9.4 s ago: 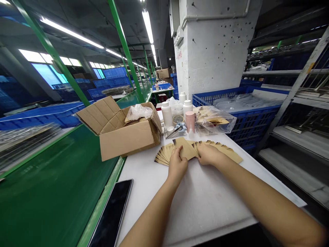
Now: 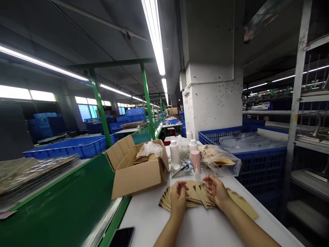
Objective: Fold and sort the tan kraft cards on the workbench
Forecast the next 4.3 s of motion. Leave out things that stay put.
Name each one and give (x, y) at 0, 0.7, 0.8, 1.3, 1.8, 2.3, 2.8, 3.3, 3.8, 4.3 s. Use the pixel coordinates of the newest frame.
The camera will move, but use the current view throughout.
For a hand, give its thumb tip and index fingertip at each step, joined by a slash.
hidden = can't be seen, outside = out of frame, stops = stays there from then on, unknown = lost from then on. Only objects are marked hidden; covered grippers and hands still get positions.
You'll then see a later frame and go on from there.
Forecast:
left hand: (185, 187)/(186, 184) (193, 199)/(197, 186) (193, 200)/(198, 185) (194, 204)/(203, 189) (186, 182)/(185, 181) (180, 182)/(187, 186) (179, 183)/(189, 192) (185, 182)/(187, 195) (184, 182)/(188, 194) (186, 184)/(190, 182)
right hand: (209, 174)/(205, 181) (216, 171)/(208, 179) (215, 171)/(208, 180) (210, 175)/(204, 184) (211, 173)/(206, 181) (206, 176)/(201, 186) (203, 180)/(200, 193) (200, 183)/(203, 192) (199, 181)/(205, 195) (199, 183)/(197, 189)

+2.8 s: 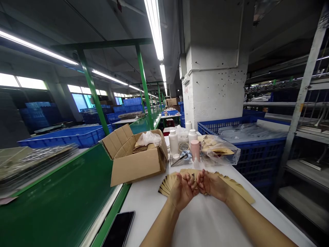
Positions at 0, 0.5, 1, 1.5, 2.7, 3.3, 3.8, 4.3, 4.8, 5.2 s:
fanned bunch of tan kraft cards: (227, 185) (227, 185) (227, 185) (227, 185) (227, 185) (227, 185) (227, 185) (218, 187) (218, 187) (218, 190)
left hand: (178, 172)/(188, 181) (184, 171)/(186, 183) (183, 171)/(187, 182) (185, 173)/(189, 171) (190, 177)/(192, 174) (190, 186)/(193, 180) (205, 199)/(212, 197) (205, 198)/(213, 199) (206, 199)/(213, 198) (223, 221)/(233, 208)
right hand: (202, 169)/(199, 182) (199, 172)/(201, 180) (198, 170)/(204, 183) (198, 172)/(196, 177) (192, 180)/(196, 182) (216, 166)/(213, 165) (237, 175)/(235, 175) (241, 184)/(239, 182) (240, 182)/(238, 180) (240, 181)/(238, 176)

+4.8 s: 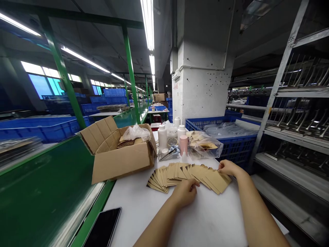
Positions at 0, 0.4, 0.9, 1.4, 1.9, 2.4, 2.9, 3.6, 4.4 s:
fanned bunch of tan kraft cards: (208, 176) (209, 177) (209, 179) (204, 176) (199, 173) (195, 168) (191, 173) (190, 175) (191, 169)
left hand: (194, 189)/(200, 188) (209, 207)/(217, 194) (214, 216)/(220, 194) (191, 180)/(190, 185) (192, 180)/(191, 179) (188, 171)/(187, 171) (190, 174)/(186, 169) (186, 170)/(181, 166) (188, 170)/(186, 167)
right hand: (222, 172)/(220, 171) (222, 172)/(221, 168) (223, 174)/(220, 164) (208, 188)/(213, 174) (211, 180)/(205, 175) (199, 175)/(195, 171) (204, 168)/(208, 157) (199, 182)/(199, 178) (201, 170)/(200, 166)

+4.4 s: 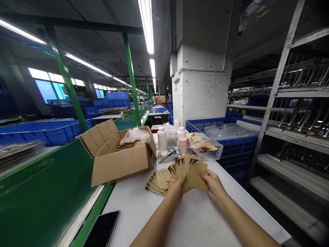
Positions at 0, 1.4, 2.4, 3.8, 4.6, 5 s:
fanned bunch of tan kraft cards: (189, 172) (197, 170) (188, 172) (190, 169) stops
left hand: (186, 173)/(185, 169) (196, 181)/(196, 171) (189, 177)/(186, 173) (182, 169)/(183, 168) (182, 172)/(182, 169) (178, 172)/(179, 169)
right hand: (200, 173)/(199, 168) (197, 172)/(198, 174) (235, 166)/(242, 162) (199, 173)/(197, 164) (200, 172)/(199, 163) (199, 173)/(199, 167)

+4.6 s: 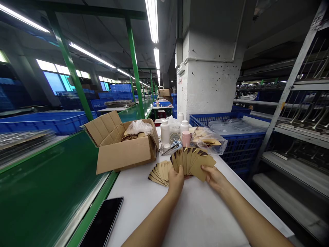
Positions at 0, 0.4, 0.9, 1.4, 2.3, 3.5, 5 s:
left hand: (183, 164)/(183, 162) (180, 164)/(180, 161) (185, 163)/(184, 161) (187, 164)/(185, 162) (191, 166)/(185, 160) (200, 175)/(198, 165) (178, 162)/(182, 157)

